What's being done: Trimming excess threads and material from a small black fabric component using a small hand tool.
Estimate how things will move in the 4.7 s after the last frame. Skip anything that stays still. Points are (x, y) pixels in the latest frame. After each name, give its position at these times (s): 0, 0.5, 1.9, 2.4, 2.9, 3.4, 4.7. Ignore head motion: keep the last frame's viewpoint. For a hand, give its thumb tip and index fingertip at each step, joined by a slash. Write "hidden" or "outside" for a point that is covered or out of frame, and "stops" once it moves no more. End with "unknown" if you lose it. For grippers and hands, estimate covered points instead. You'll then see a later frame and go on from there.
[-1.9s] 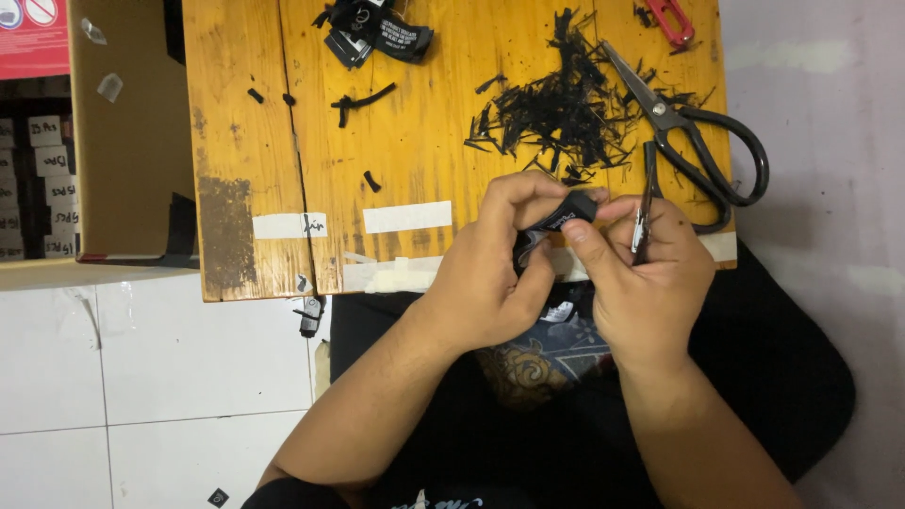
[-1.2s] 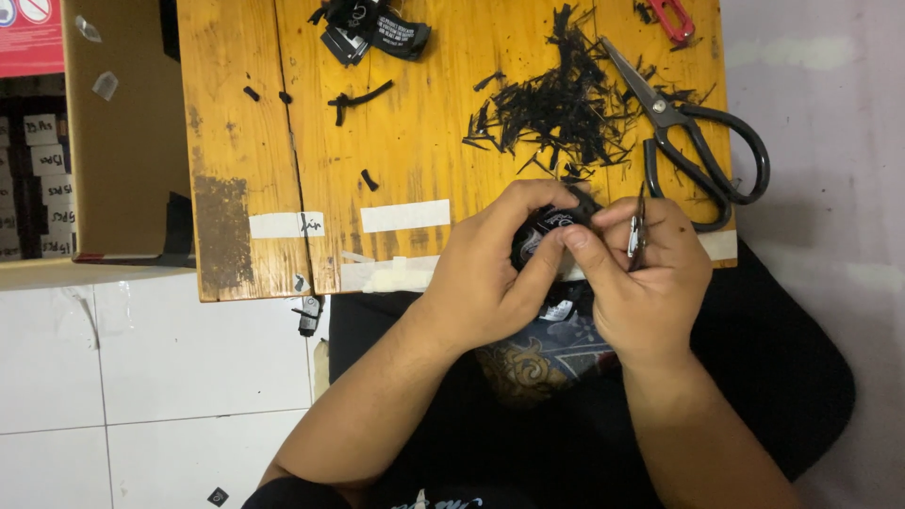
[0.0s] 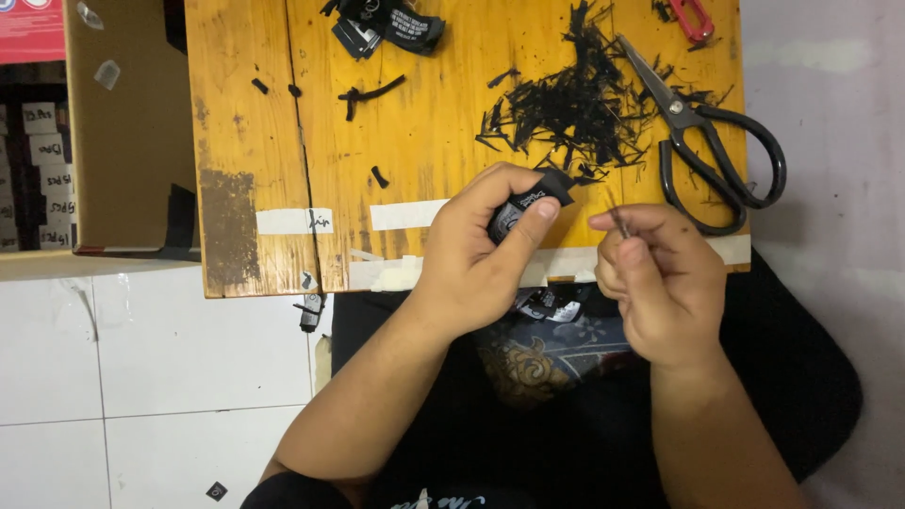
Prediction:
black fabric labels with white print: (532, 202) (529, 212) (537, 214) (541, 217) (542, 217) (545, 220) (550, 221)
small black thread snips: (621, 226) (598, 234) (601, 237) (602, 236) (603, 237) (602, 237) (608, 243)
left hand: (548, 212)/(555, 198) (558, 217)/(565, 212) (559, 225)/(573, 218) (565, 228)/(578, 221) stops
right hand: (623, 246)/(601, 221) (601, 259)/(611, 237) stops

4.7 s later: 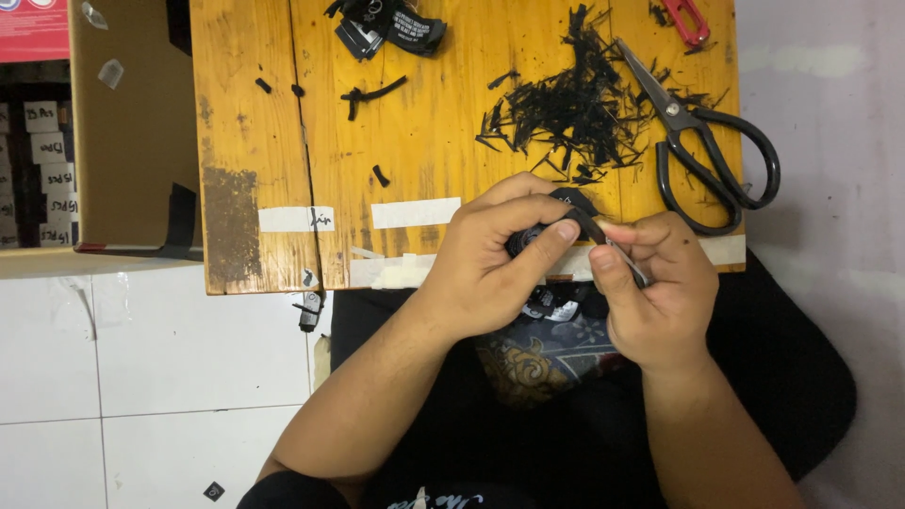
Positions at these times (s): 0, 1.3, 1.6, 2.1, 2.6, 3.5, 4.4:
small black thread snips: (608, 242) (651, 225) (645, 232) (652, 231) (651, 225) (611, 230) (593, 234)
left hand: (567, 232)/(582, 225) (551, 262)/(566, 256) (549, 276)/(566, 272) (577, 243)/(569, 209) (572, 240)/(568, 223) (550, 218)/(564, 206) (563, 227)/(575, 219)
right hand: (596, 255)/(606, 238) (608, 241)/(612, 210) (599, 240)/(606, 229) (605, 243)/(612, 235) (613, 236)/(614, 219) (627, 248)/(589, 236) (598, 250)/(578, 241)

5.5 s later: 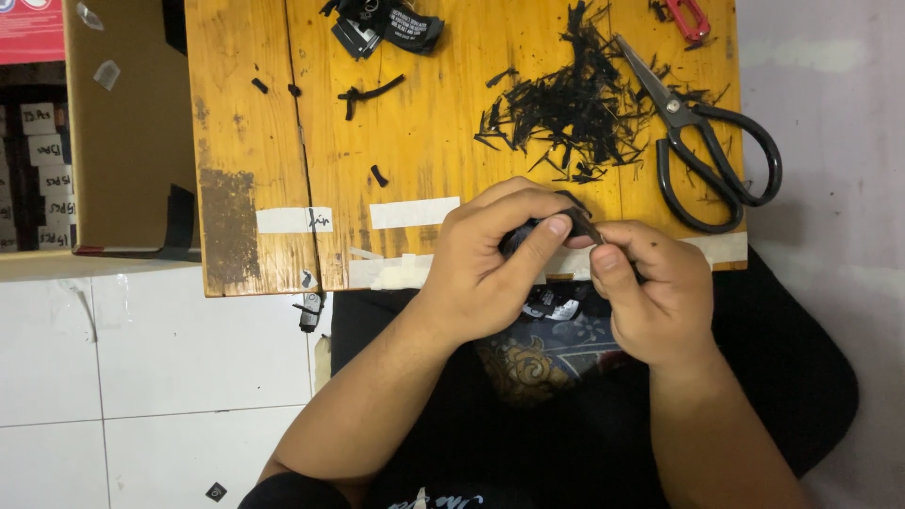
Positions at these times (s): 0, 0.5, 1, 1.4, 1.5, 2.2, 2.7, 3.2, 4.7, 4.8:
black fabric labels with white print: (542, 225) (545, 226) (544, 222) (558, 217) (558, 217) (566, 218) (574, 224) (565, 228) (571, 222) (571, 224)
small black thread snips: (591, 233) (594, 236) (647, 210) (655, 230) (656, 242) (698, 232) (650, 227) (659, 230) stops
left hand: (562, 228)/(575, 220) (563, 231)/(577, 218) (551, 229)/(576, 218) (539, 249)/(573, 246) (539, 247)/(578, 247) (542, 255)/(592, 243) (551, 273)/(582, 277) (575, 245)/(562, 209) (578, 236)/(566, 222) (578, 236)/(571, 223)
right hand: (596, 250)/(579, 242) (592, 249)/(576, 244) (664, 221)/(616, 219) (600, 243)/(620, 217) (610, 253)/(611, 228) (638, 231)/(641, 226) (602, 237)/(607, 224) (608, 243)/(619, 228) (616, 239)/(634, 198) (611, 240)/(629, 204)

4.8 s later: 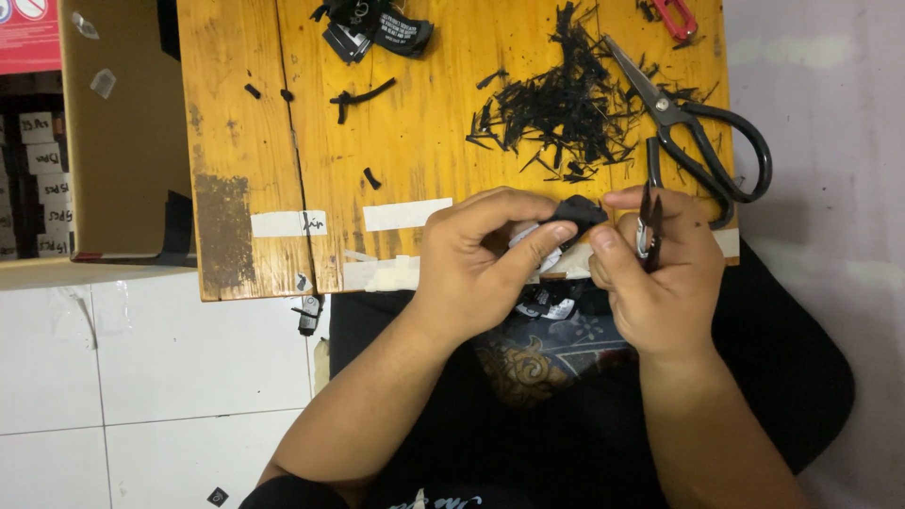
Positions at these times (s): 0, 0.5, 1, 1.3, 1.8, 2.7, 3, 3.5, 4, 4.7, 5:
black fabric labels with white print: (560, 222) (557, 225) (534, 217) (528, 223) (529, 223) stops
small black thread snips: (649, 226) (631, 210) (614, 230) (591, 236) stops
left hand: (566, 234)/(559, 221) (563, 242)/(563, 226) (549, 226)/(553, 209) (547, 226)/(554, 212) (548, 226)/(556, 212) (546, 226)/(552, 216) (545, 225)/(550, 216) (546, 224)/(551, 217) (549, 228)/(554, 221) stops
right hand: (600, 238)/(617, 202) (586, 228)/(593, 214) (641, 239)/(596, 238) (613, 256)/(580, 251) (617, 251)/(580, 252) (606, 249)/(579, 255) (604, 249)/(577, 255) (605, 249)/(580, 258) (605, 249)/(579, 255) stops

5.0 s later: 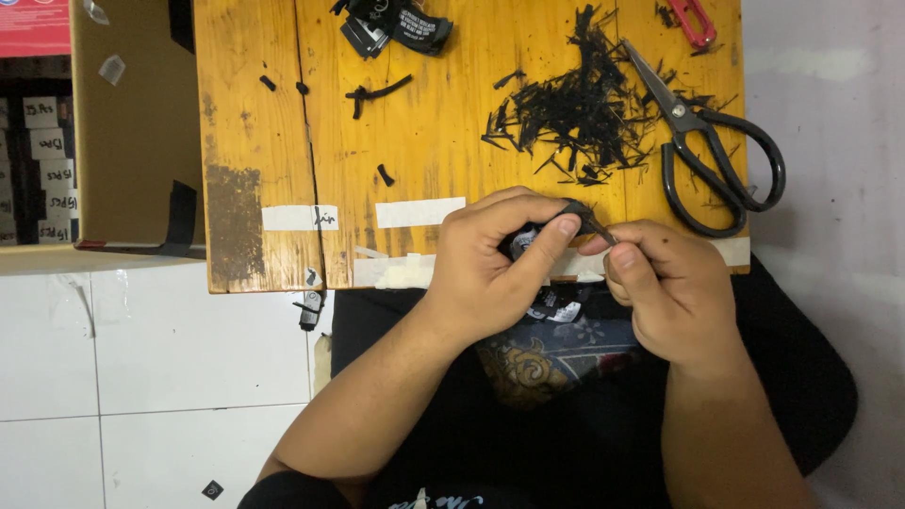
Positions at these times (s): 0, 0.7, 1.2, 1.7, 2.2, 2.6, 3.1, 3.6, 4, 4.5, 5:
black fabric labels with white print: (549, 226) (552, 228) (554, 232) (556, 229) (571, 232) (586, 234) (578, 228) (578, 227) (587, 229) (577, 224) (582, 217)
small black thread snips: (602, 233) (604, 235) (601, 233) (619, 227) (667, 216) (659, 225) (665, 225) (660, 226) (665, 225) (656, 227) (657, 213)
left hand: (568, 227)/(574, 221) (574, 231)/(580, 220) (577, 236)/(586, 227) (577, 232)/(584, 222) (578, 268)/(587, 258) (595, 280)/(559, 291) (585, 247)/(590, 198) (583, 242)/(584, 199) (568, 209)/(589, 206) (603, 232)/(596, 210) (597, 219)/(585, 215)
right hand: (619, 250)/(591, 250) (616, 247)/(593, 251) (616, 250)/(595, 251) (638, 240)/(606, 244) (625, 237)/(628, 213) (622, 235)/(623, 220) (624, 236)/(624, 222) (624, 236)/(623, 223) (625, 223)/(618, 219) (611, 229)/(612, 217) (617, 217)/(617, 213)

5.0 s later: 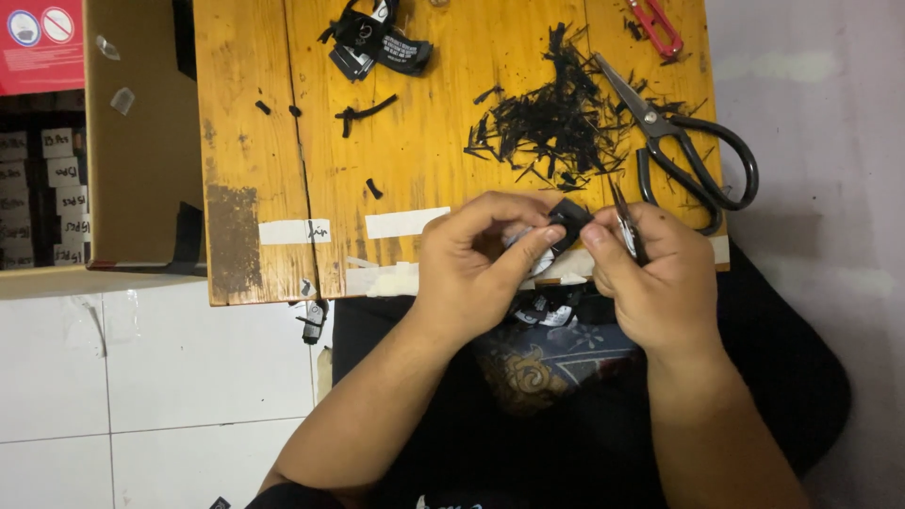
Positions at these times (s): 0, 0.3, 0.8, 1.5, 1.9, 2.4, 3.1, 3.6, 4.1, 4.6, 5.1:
black fabric labels with white print: (554, 229) (542, 232) (529, 227) (524, 227) (526, 228) (529, 231) (555, 231) (552, 229) (545, 228) (522, 221) (525, 228)
small black thread snips: (626, 223) (614, 225) (591, 233) (578, 236) (580, 235) (606, 230) (623, 224) (620, 226) (608, 217) (614, 215) (583, 226)
left hand: (565, 230)/(553, 226) (542, 228)/(526, 221) (537, 230)/(522, 190) (535, 231)/(519, 192) (535, 231)/(523, 192) (540, 235)/(529, 194) (558, 247)/(547, 222) (562, 236)/(550, 224) (554, 231)/(549, 217) (535, 227)/(532, 206) (533, 225)/(532, 209)
right hand: (590, 229)/(591, 225) (580, 233)/(584, 221) (609, 255)/(580, 243) (590, 256)/(570, 251) (591, 252)/(569, 251) (617, 242)/(585, 236) (586, 232)/(579, 225) (585, 233)/(578, 222) (576, 225)/(572, 217) (636, 234)/(595, 220) (602, 252)/(587, 234)

